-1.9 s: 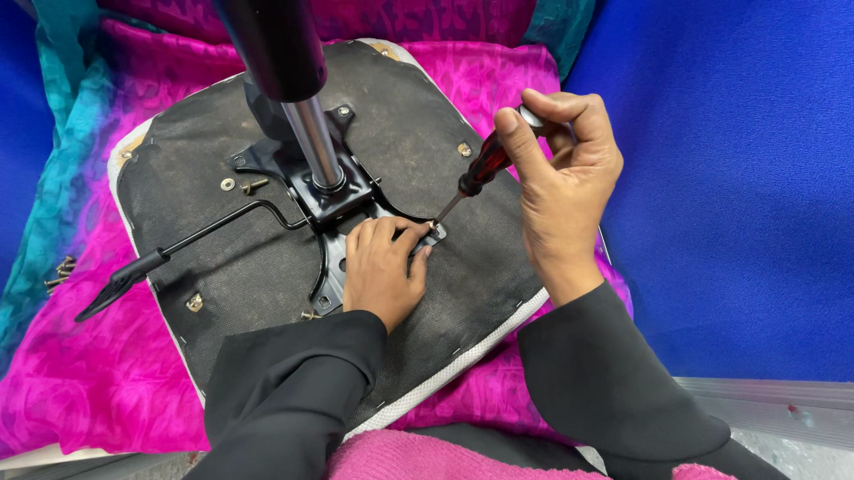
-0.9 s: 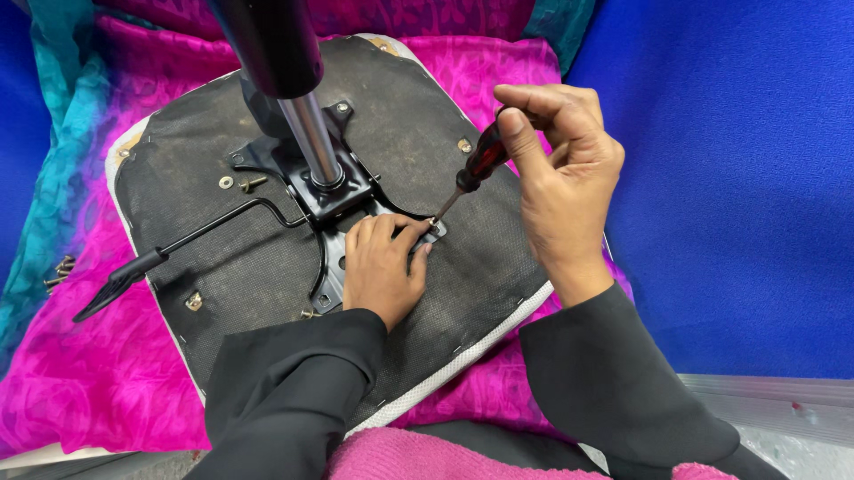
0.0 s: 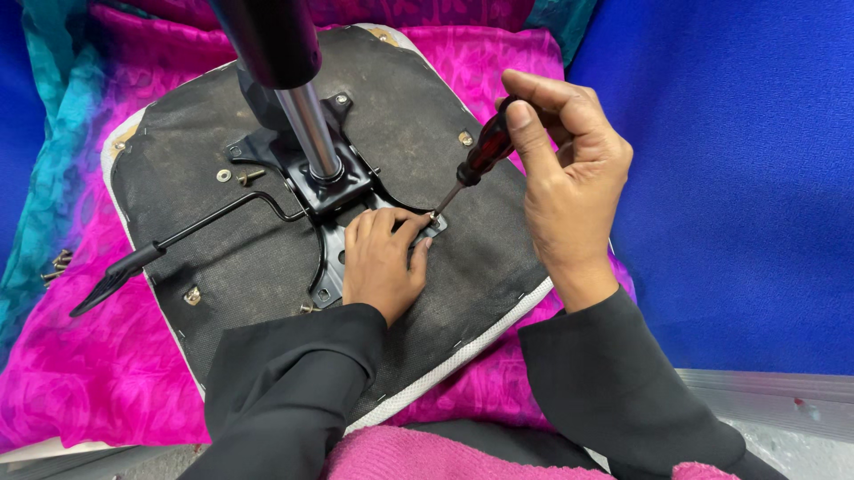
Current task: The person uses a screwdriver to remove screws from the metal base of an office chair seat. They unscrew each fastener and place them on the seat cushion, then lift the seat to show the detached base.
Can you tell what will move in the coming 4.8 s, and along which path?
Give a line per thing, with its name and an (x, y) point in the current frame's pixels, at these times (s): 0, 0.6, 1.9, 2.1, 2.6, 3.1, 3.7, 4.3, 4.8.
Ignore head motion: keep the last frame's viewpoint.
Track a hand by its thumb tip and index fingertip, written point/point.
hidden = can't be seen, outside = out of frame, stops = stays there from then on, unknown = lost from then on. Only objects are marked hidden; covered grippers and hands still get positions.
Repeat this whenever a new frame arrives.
small brass screw: (432, 216) (433, 214) (430, 210) (429, 206) (428, 199) (435, 208) (435, 208) (432, 212) (428, 212)
right hand: (509, 102)/(512, 81) (492, 119)/(506, 96) (475, 106)/(494, 78) (493, 100)/(502, 76) (531, 77)/(516, 71) (527, 107)/(529, 98) (504, 121)/(500, 105) (504, 112)/(502, 81) (495, 96)/(500, 71)

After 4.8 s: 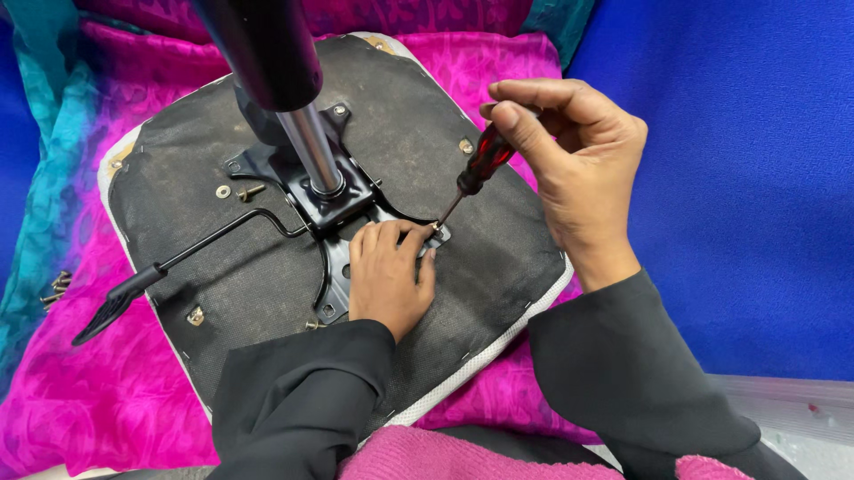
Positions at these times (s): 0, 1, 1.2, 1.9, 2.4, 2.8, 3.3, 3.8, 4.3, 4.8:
screwdriver with red and black handle: (483, 164) (485, 159) (490, 154) (502, 157) (500, 161) (500, 159) (499, 155) (488, 157) (475, 164) (492, 174)
right hand: (502, 110)/(506, 84) (496, 112)/(519, 85) (519, 102)/(523, 66) (536, 95)/(540, 80) (554, 105)/(549, 86) (553, 105)/(538, 84) (544, 99)/(539, 72) (533, 100)/(517, 83) (516, 110)/(495, 93) (562, 93)/(522, 111)

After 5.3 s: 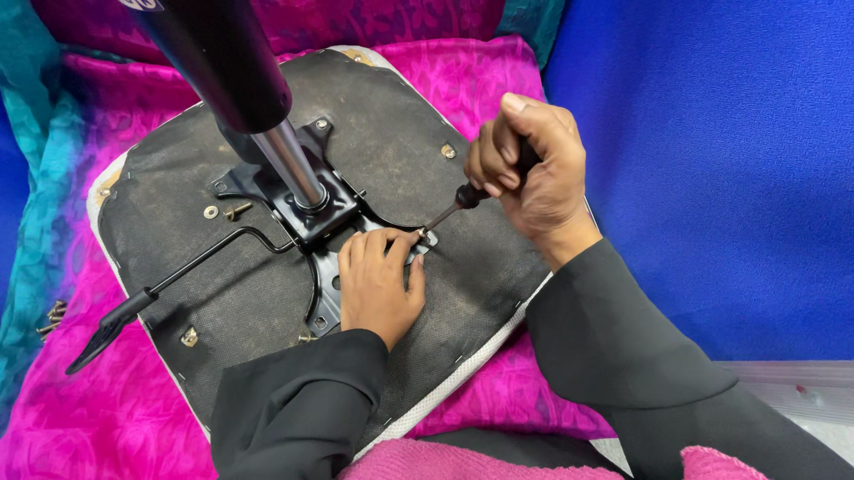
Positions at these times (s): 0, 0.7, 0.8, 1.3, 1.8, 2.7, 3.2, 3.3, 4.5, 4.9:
screwdriver with red and black handle: (480, 188) (478, 179) (477, 179) (469, 182) (470, 169) (474, 176) (477, 169) (479, 166) (464, 210) (470, 202)
left hand: (418, 259)/(416, 235) (418, 260)/(416, 234) (418, 259)/(416, 233) (417, 258)/(415, 234) (418, 258)/(414, 234) (419, 257)/(415, 234) (419, 257)/(416, 232) (419, 257)/(416, 232) (427, 248)/(420, 236) (426, 238)/(419, 235)
right hand: (519, 101)/(522, 157) (528, 76)/(503, 132) (534, 76)/(500, 133) (526, 76)/(480, 141) (544, 56)/(508, 97) (514, 63)/(503, 146) (536, 75)/(505, 114) (547, 74)/(514, 103) (497, 123)/(482, 186) (513, 105)/(491, 174)

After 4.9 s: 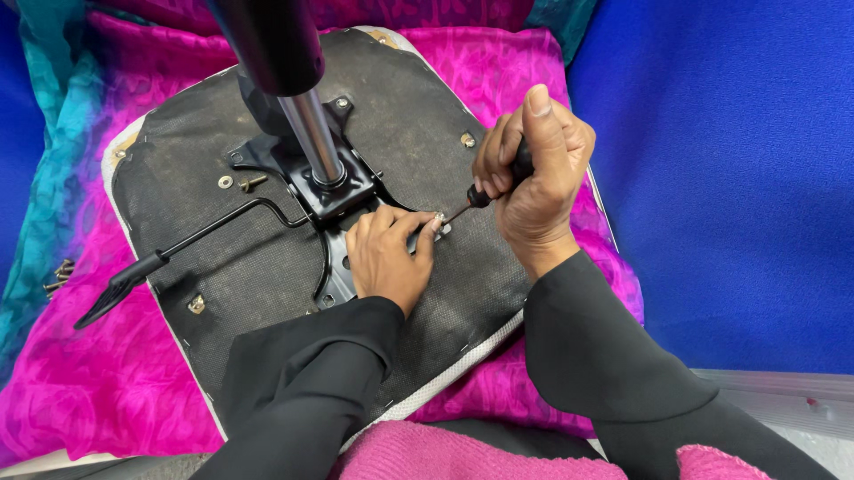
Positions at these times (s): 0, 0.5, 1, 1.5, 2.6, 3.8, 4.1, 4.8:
screwdriver with red and black handle: (491, 185) (487, 178) (491, 178) (474, 168) (461, 155) (448, 154) stops
right hand: (546, 90)/(515, 160) (544, 80)/(515, 157) (546, 81)/(518, 157) (501, 62)/(486, 120) (513, 77)/(473, 93) (443, 98)/(445, 67) (448, 98)/(442, 83) (441, 118)/(457, 94)

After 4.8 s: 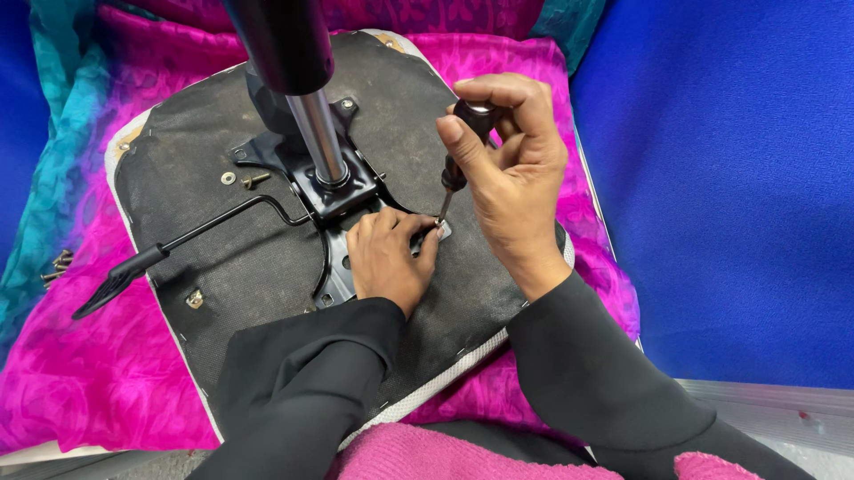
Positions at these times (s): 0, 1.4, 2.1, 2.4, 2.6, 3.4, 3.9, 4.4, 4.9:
right hand: (452, 122)/(468, 99) (499, 114)/(488, 98) (477, 127)/(470, 112) (490, 110)/(473, 88) (512, 93)/(496, 75) (511, 94)/(486, 84) (458, 122)/(478, 98) (490, 108)/(481, 86) (513, 97)/(491, 89)

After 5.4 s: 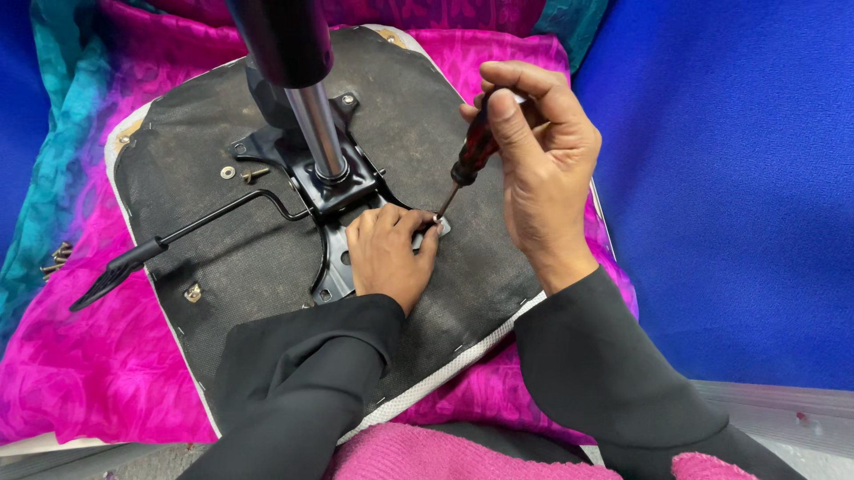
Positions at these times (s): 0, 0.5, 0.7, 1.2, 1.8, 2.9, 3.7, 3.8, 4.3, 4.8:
screwdriver with red and black handle: (475, 152) (477, 156) (473, 160) (471, 161) (494, 192) (502, 191) (487, 169) (482, 176) (474, 183) (474, 183)
right hand: (501, 101)/(493, 84) (501, 115)/(490, 101) (471, 132)/(479, 110) (460, 135)/(477, 116) (457, 154)/(474, 175) (566, 127)/(511, 169) (528, 94)/(493, 125) (534, 100)/(494, 127) (527, 123)/(462, 158) (535, 140)/(475, 150)

